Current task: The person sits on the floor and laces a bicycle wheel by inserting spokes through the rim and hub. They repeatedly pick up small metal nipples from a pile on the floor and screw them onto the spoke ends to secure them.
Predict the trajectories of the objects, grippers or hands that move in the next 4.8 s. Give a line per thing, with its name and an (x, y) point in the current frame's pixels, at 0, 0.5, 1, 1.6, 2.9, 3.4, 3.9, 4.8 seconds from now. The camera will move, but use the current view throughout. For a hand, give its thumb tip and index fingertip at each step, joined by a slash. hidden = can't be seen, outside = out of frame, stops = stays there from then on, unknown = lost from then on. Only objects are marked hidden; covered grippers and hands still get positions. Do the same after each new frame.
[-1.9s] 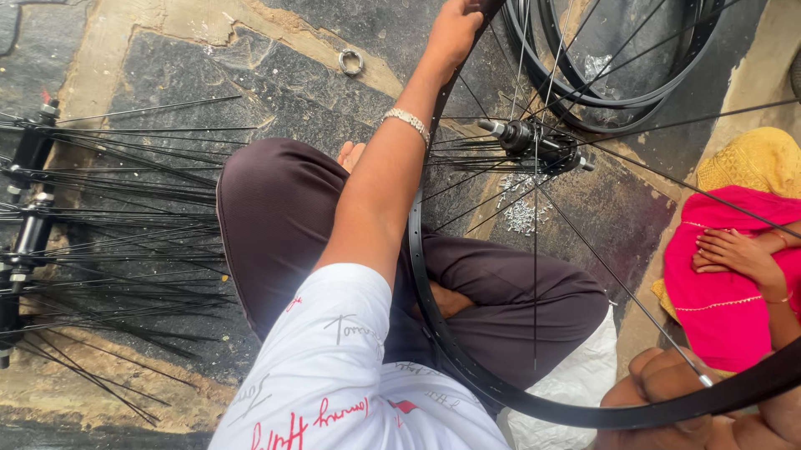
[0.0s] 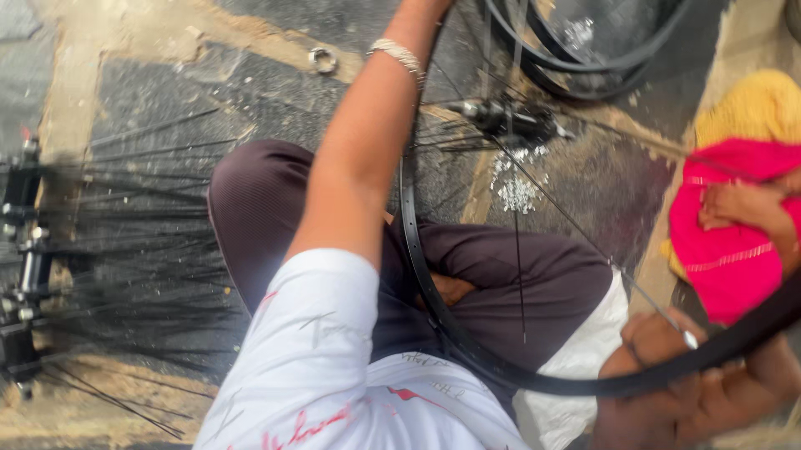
black bicycle wheel with hub and spokes: (526, 127) (529, 94) (522, 103) (529, 100) (563, 117) (587, 97) (575, 133) (554, 115)
right hand: (709, 362)/(714, 340) (660, 284)/(722, 242) (647, 284)/(705, 236) (639, 276)/(696, 232) (534, 312)/(522, 315) (744, 266)/(698, 276) (761, 265)/(718, 263) (794, 212)/(743, 208)

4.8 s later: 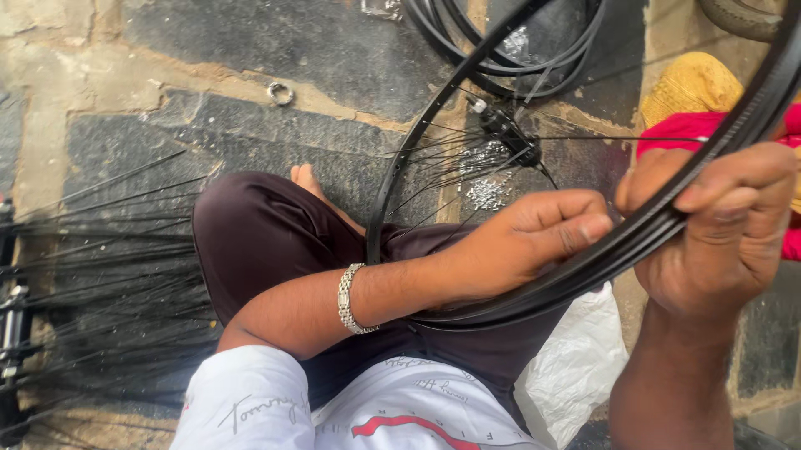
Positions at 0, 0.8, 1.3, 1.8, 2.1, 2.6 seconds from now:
black bicycle wheel with hub and spokes: (507, 132) (483, 114) (493, 126) (481, 122) (476, 119) (459, 105)
left hand: (601, 220)/(595, 258) (582, 250)/(579, 283) (587, 246)/(582, 277) (598, 255)/(589, 286) (605, 251)/(599, 284) (629, 244)/(626, 271)
right hand: (731, 201)/(690, 199) (615, 338)/(618, 321) (586, 302)/(608, 296) (583, 301)/(613, 293) (609, 306)/(652, 263) (643, 275)/(623, 198)

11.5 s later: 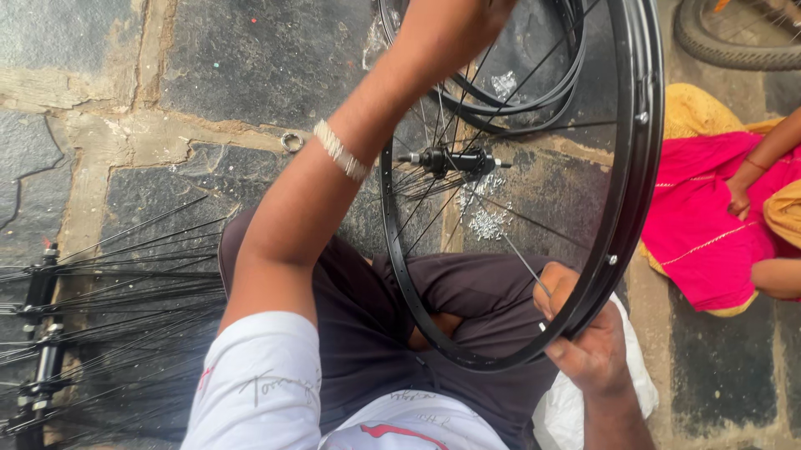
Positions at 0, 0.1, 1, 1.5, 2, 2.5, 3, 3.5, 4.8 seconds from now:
black bicycle wheel with hub and spokes: (456, 161) (459, 158) (475, 169) (473, 164) (471, 160) (487, 162) (483, 165) (480, 163) (467, 159)
right hand: (544, 346)/(560, 327) (544, 342)/(558, 324) (528, 345)/(532, 309) (539, 342)/(542, 313) (536, 330)/(551, 303) (547, 332)/(571, 302) (547, 329)/(558, 332) (543, 325)/(564, 329) (543, 332)/(565, 325)

